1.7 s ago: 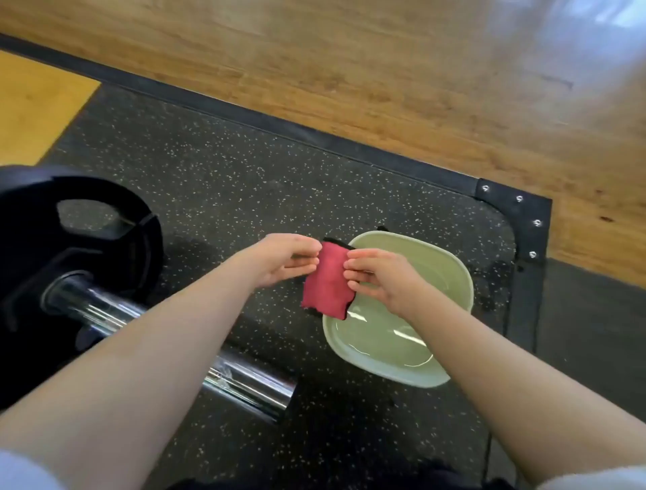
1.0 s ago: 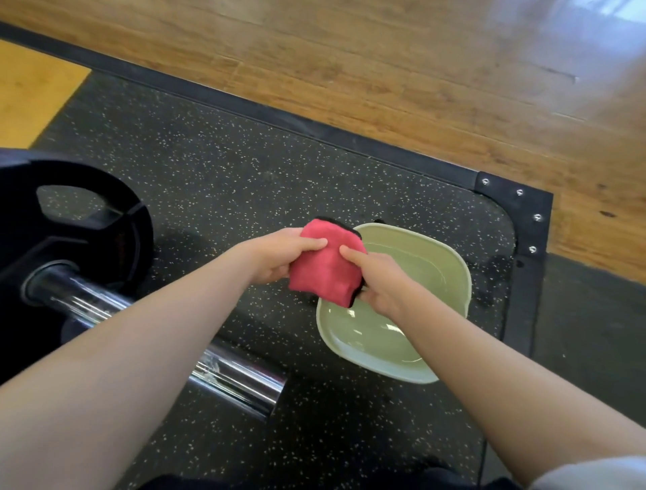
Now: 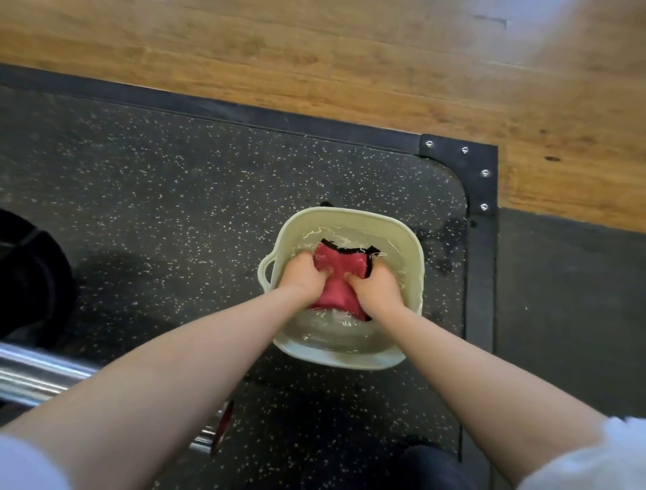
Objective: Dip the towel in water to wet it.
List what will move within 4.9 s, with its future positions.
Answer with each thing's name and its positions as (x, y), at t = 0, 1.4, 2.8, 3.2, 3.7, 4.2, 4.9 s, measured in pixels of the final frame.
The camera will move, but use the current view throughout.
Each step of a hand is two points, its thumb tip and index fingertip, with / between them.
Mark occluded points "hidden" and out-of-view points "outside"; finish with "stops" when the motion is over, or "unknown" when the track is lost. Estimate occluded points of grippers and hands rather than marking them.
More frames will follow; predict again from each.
pink towel with black trim: (340, 280) (341, 277) (324, 295) (338, 282) (340, 282) (342, 279) (343, 265)
left hand: (328, 266)/(320, 262) (329, 243)/(349, 257) (348, 314)/(355, 295) (328, 290)/(327, 291) (324, 285)/(328, 290) (322, 281)/(326, 287) (338, 247)/(355, 266)
right hand: (347, 271)/(361, 263) (347, 251)/(333, 272) (335, 288)/(328, 259) (343, 292)/(341, 277) (353, 284)/(347, 287) (352, 284)/(351, 293) (345, 275)/(374, 240)

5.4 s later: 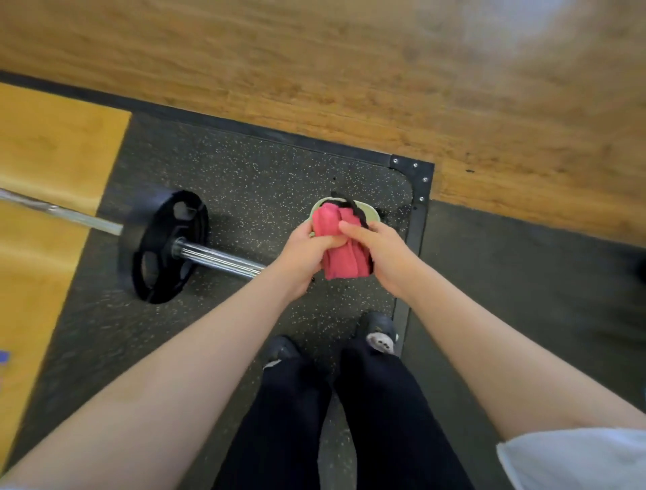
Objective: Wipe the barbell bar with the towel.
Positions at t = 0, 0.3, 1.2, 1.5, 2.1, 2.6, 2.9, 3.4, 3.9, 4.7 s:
pink towel with black trim: (341, 240) (346, 290) outside hidden hidden hidden hidden hidden hidden hidden
left hand: (346, 239)/(342, 223) (337, 292)/(322, 262) outside unknown
right hand: (338, 225)/(339, 227) (376, 248)/(366, 255) outside unknown

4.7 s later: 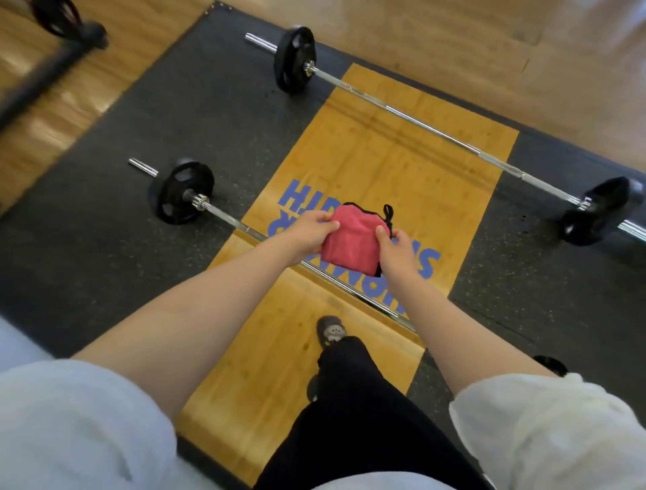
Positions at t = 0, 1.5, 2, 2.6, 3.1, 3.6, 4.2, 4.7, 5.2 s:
pink towel with black trim: (354, 238) (108, 119) (72, 99) (95, 142) (152, 175) (161, 179) (160, 179) (162, 178) (152, 171)
left hand: (336, 224)/(340, 225) (91, 103)/(105, 109) (57, 85)/(69, 91) (84, 130)/(95, 134) (146, 169)/(149, 170) (156, 174)/(156, 174) (160, 174)/(161, 168) (159, 184)/(170, 177) (149, 178)/(155, 167)
right hand: (380, 225)/(377, 231) (127, 108)/(129, 118) (90, 92)/(90, 101) (108, 136)/(109, 142) (160, 172)/(166, 172) (166, 177)/(174, 175) (163, 182)/(173, 174) (163, 185)/(171, 183) (153, 177)/(165, 168)

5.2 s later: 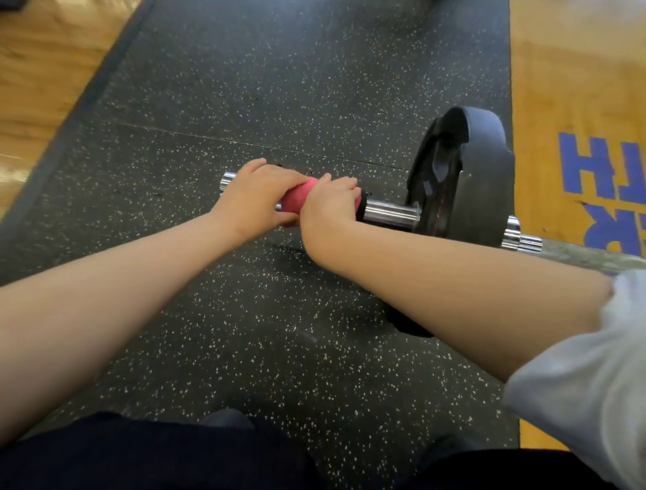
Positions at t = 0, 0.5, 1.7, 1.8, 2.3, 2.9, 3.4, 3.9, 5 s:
pink towel with black trim: (303, 196) (356, 205) (344, 206) (356, 208) (269, 190) (330, 203) (325, 201) (228, 181) (357, 199)
left hand: (302, 219)/(311, 181) (354, 227)/(368, 191) (324, 230)/(337, 185) (333, 231)/(347, 188) (259, 211)/(265, 168) (316, 223)/(323, 179) (313, 220)/(321, 178) (221, 195)/(228, 157) (333, 214)/(350, 185)
right hand: (315, 212)/(337, 176) (374, 222)/(385, 203) (355, 225)/(366, 181) (364, 228)/(378, 181) (275, 205)/(287, 175) (331, 227)/(347, 179) (322, 227)/(342, 179) (230, 190)/(233, 152) (342, 229)/(367, 189)

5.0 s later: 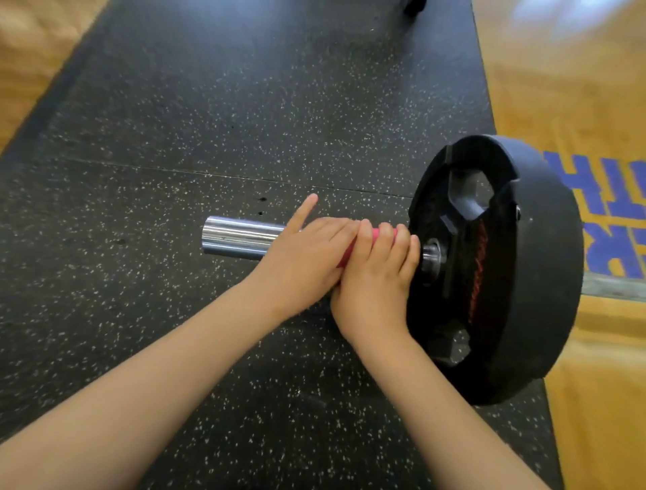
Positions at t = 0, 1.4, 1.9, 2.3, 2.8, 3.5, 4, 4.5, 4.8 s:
pink towel with black trim: (366, 241) (321, 245) (255, 236) (324, 244) (237, 229) (315, 241) (289, 240) (375, 248) (286, 235)
left hand: (341, 262)/(357, 225) (213, 210)/(218, 233) (200, 196)/(248, 225) (207, 204)/(244, 226) (195, 205)/(208, 230) (225, 230)/(226, 237) (224, 208)/(239, 223) (239, 207)/(237, 228) (253, 192)/(253, 210)
right hand: (351, 276)/(376, 229) (313, 274)/(311, 216) (260, 252)/(247, 208) (274, 274)/(309, 222) (221, 250)/(222, 210) (282, 257)/(296, 215) (272, 261)/(272, 219) (351, 259)/(360, 224) (255, 248)/(268, 213)

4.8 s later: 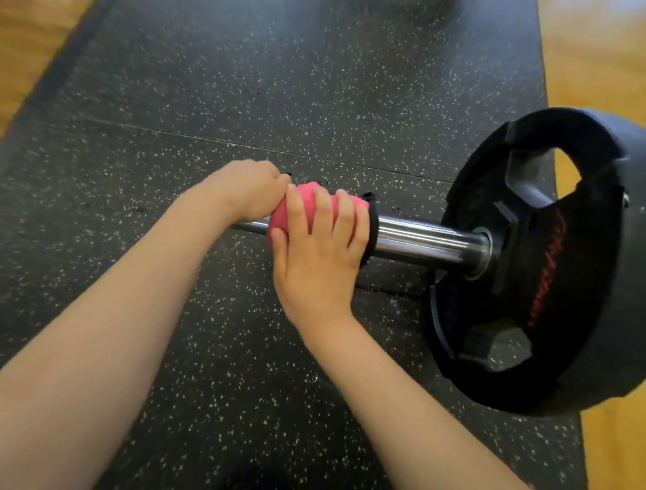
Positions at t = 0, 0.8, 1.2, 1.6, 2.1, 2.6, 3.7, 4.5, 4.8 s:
pink towel with black trim: (317, 213) (425, 238) (333, 219) (382, 231) (392, 228) (345, 223) (380, 232) (350, 220) (379, 229)
left hand: (282, 163)/(280, 184) (281, 185)/(267, 214) (297, 169)/(284, 195) (303, 198)/(284, 211) (299, 178)/(277, 208) (302, 174)/(284, 205) (315, 191)/(289, 214) (316, 175)/(299, 205) (296, 182)/(273, 203)
right hand: (283, 226)/(299, 188) (407, 246)/(411, 210) (299, 226)/(316, 191) (362, 246)/(368, 203) (366, 234)/(373, 199) (322, 231)/(330, 193) (357, 237)/(361, 202) (313, 222)/(328, 193) (352, 234)/(360, 200)

